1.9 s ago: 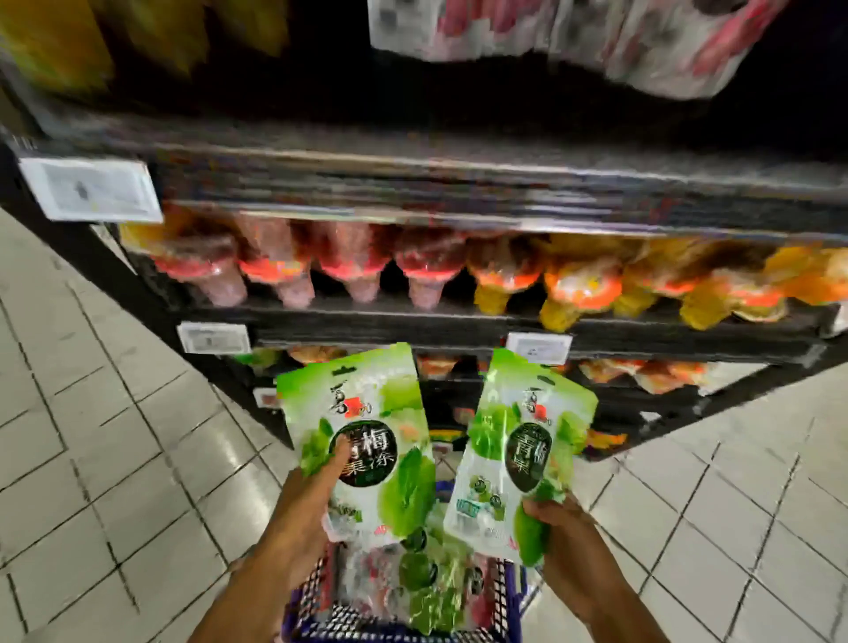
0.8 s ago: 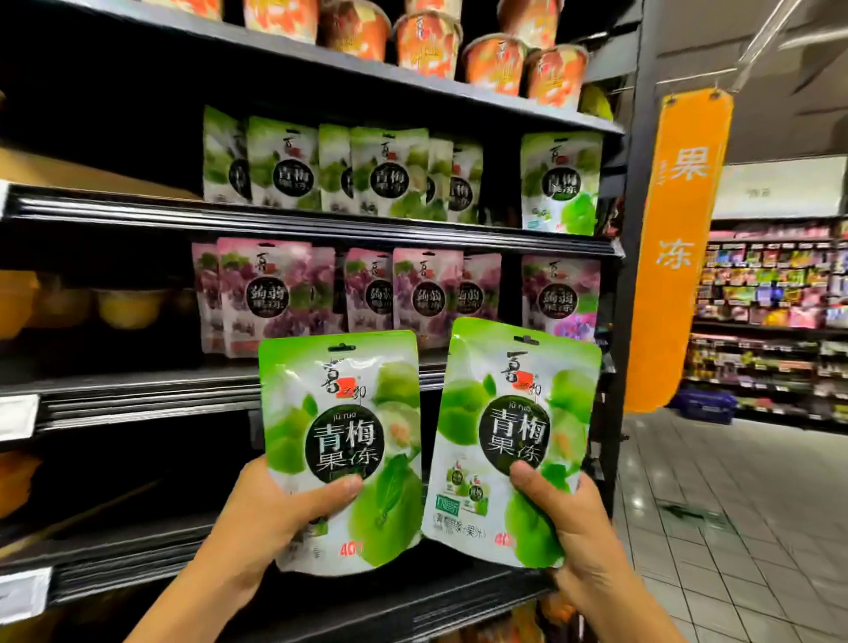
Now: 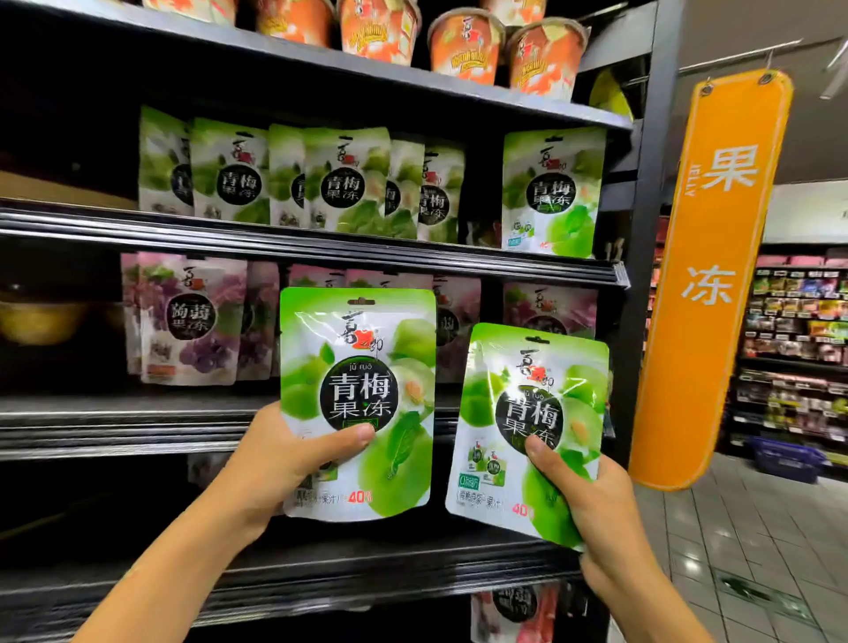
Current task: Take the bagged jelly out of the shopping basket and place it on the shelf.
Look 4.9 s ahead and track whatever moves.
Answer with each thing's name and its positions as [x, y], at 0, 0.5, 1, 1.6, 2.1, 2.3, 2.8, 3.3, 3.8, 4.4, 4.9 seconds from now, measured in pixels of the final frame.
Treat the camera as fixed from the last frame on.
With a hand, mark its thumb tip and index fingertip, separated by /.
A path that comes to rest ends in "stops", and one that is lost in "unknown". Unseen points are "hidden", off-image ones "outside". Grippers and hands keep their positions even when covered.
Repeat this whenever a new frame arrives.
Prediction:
green plum jelly bag: [530, 431] [522, 384] [522, 196] [504, 181] [505, 187] [509, 187] [529, 182] stops
green plum jelly bag: [358, 402] [337, 383] [386, 236] [428, 252] [423, 233] [423, 208] [447, 179] [458, 168] [453, 177] [465, 178] [461, 186]
left hand: [369, 441]/[365, 402] [357, 430]/[347, 385] [401, 254]/[396, 254] [439, 270]/[435, 269] [440, 250]/[430, 263] [442, 224]/[428, 239] [467, 180]/[449, 202] [449, 220]/[454, 189] [449, 249]/[457, 220] [463, 246]/[467, 226] [357, 347]/[378, 346]
right hand: [529, 452]/[525, 436] [522, 400]/[525, 386] [514, 193]/[528, 200] [495, 196]/[513, 199] [509, 226]/[549, 227] [512, 228]/[556, 225] [469, 192]/[470, 216] [461, 185]/[490, 190] [488, 228]/[497, 225] [503, 223]/[515, 222] [415, 325]/[421, 321]

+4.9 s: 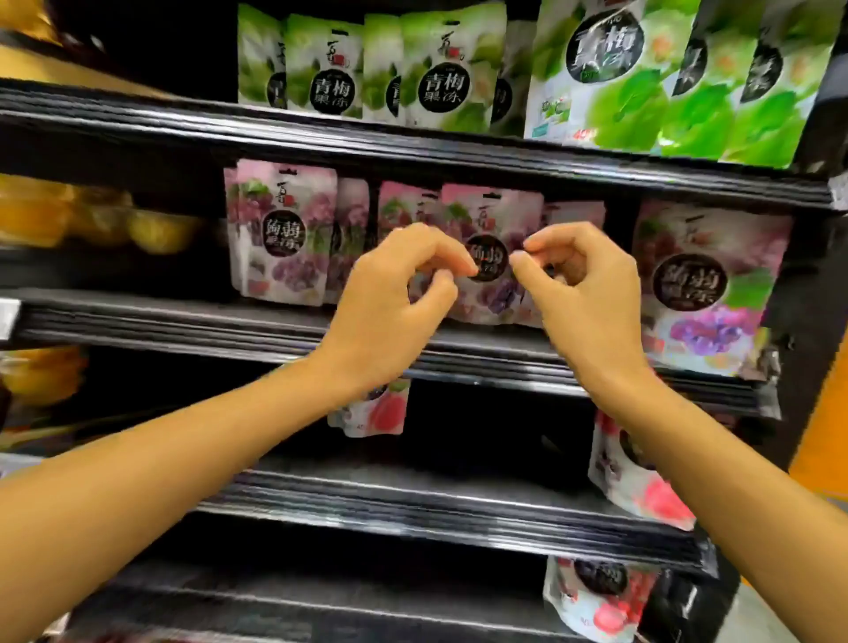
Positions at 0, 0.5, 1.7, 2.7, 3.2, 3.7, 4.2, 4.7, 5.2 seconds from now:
green plum jelly bag: hidden hidden outside outside outside [331, 544] [607, 146] [563, 74] [520, 46]
green plum jelly bag: hidden outside outside outside outside outside [207, 6] [297, 19] [268, 40]
left hand: [442, 273]/[468, 273] outside outside outside outside [117, 496]/[151, 436] [369, 167]/[385, 152] [345, 135]/[357, 137] [338, 131]/[350, 136]
right hand: [516, 253]/[523, 249] outside outside outside outside outside/[356, 547] [583, 222]/[658, 171] [540, 132]/[585, 116] [494, 79]/[587, 58]

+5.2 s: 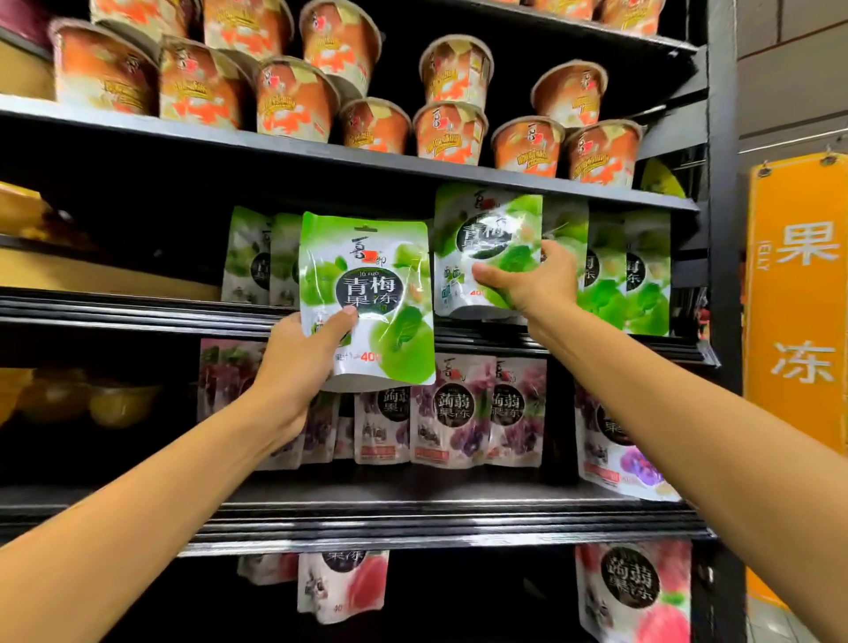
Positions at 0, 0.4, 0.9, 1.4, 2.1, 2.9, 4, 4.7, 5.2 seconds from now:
green plum jelly bag: [486, 248] [485, 253] [479, 256] [481, 254] [504, 241] stops
green plum jelly bag: [367, 300] [367, 301] [364, 304] [369, 303] [424, 246] [420, 248] [424, 249] hidden hidden
left hand: [350, 307]/[359, 310] [352, 309]/[360, 310] [353, 314]/[361, 314] [356, 314]/[362, 313] [398, 218]/[360, 222] [407, 311]/[414, 274] [423, 324]/[425, 287] [268, 573]/[290, 574] outside
right hand: [467, 265]/[526, 247] [480, 291]/[507, 294] [489, 306]/[522, 291] [510, 307]/[523, 311] [426, 248]/[461, 258] [433, 261]/[449, 275] [459, 296]/[481, 295] [385, 553]/[384, 559] outside

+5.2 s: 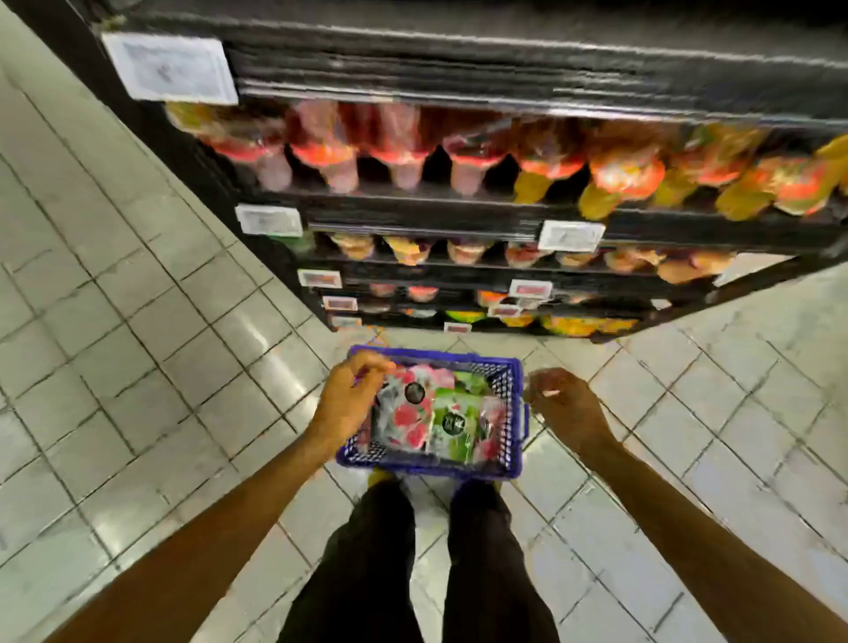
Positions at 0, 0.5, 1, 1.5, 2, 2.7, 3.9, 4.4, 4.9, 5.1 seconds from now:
green plum jelly bag: [453, 424] [453, 424] [453, 429] [431, 432] [410, 424] [431, 341] hidden hidden hidden hidden
purple grape jelly bag: hidden hidden hidden [464, 424] [452, 433] [541, 356] hidden hidden hidden hidden
left hand: [378, 375]/[391, 377] [407, 445]/[413, 447] [439, 424]/[437, 419] [427, 444]/[424, 439] [408, 435]/[405, 435] [420, 368]/[418, 357] unknown
right hand: [532, 397]/[527, 387] [494, 438]/[488, 435] [457, 434]/[468, 435] [455, 435]/[453, 438] [454, 446]/[462, 445] [535, 379]/[532, 374] unknown

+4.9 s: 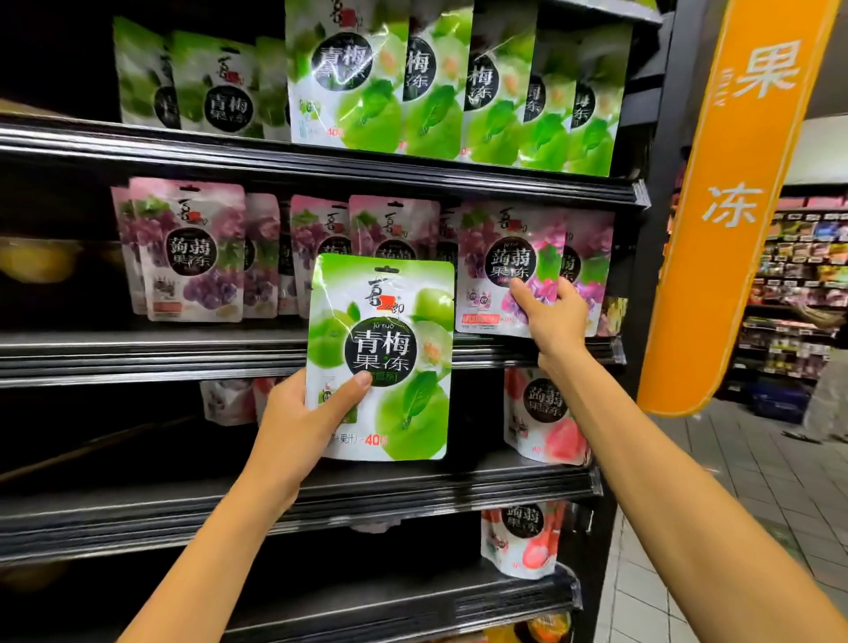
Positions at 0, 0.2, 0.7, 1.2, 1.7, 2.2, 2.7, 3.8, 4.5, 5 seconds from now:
green plum jelly bag: [380, 357] [381, 357] [388, 366] [365, 355] [329, 282] [270, 60] [235, 33] [238, 42] hidden hidden
purple grape jelly bag: [510, 266] [508, 265] [507, 266] [515, 265] [464, 255] [464, 255] [464, 255] [464, 255] hidden hidden
left hand: [362, 374]/[369, 366] [365, 375]/[367, 362] [377, 383]/[374, 370] [355, 372]/[354, 363] [310, 298]/[316, 294] [198, 32]/[188, 47] [240, 146]/[244, 93] [237, 138]/[253, 110] [144, 618]/[156, 619] outside
right hand: [509, 278]/[529, 286] [507, 283]/[530, 282] [515, 312]/[538, 300] [521, 311]/[551, 298] [444, 258]/[435, 270] [287, 76]/[314, 70] [258, 49]/[295, 30] [309, 90]/[326, 92] [256, 579]/[246, 573] outside

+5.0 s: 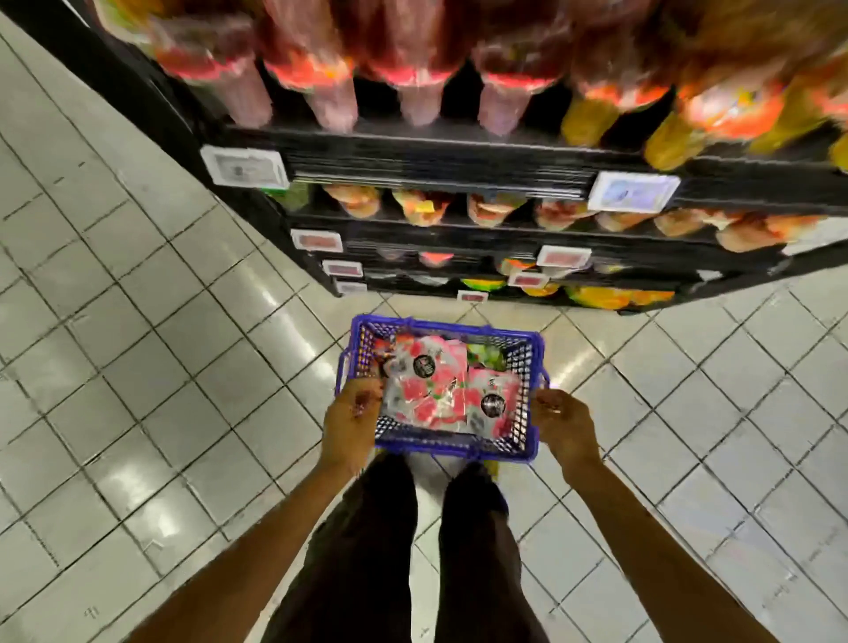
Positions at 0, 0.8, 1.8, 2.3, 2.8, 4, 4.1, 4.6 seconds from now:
pink peach jelly bag: [420, 374] [423, 373] [418, 393] [437, 363] [548, 234] hidden hidden hidden
pink peach jelly bag: [492, 404] [493, 405] [482, 407] [528, 375] [833, 331] hidden hidden hidden
left hand: [378, 393]/[383, 391] [411, 373]/[398, 355] [425, 412]/[405, 403] [440, 396]/[418, 361] [559, 374]/[495, 208] unknown
right hand: [531, 409]/[526, 403] [483, 420]/[506, 413] [475, 420]/[494, 416] [519, 398]/[517, 391] [777, 416]/[769, 358] unknown

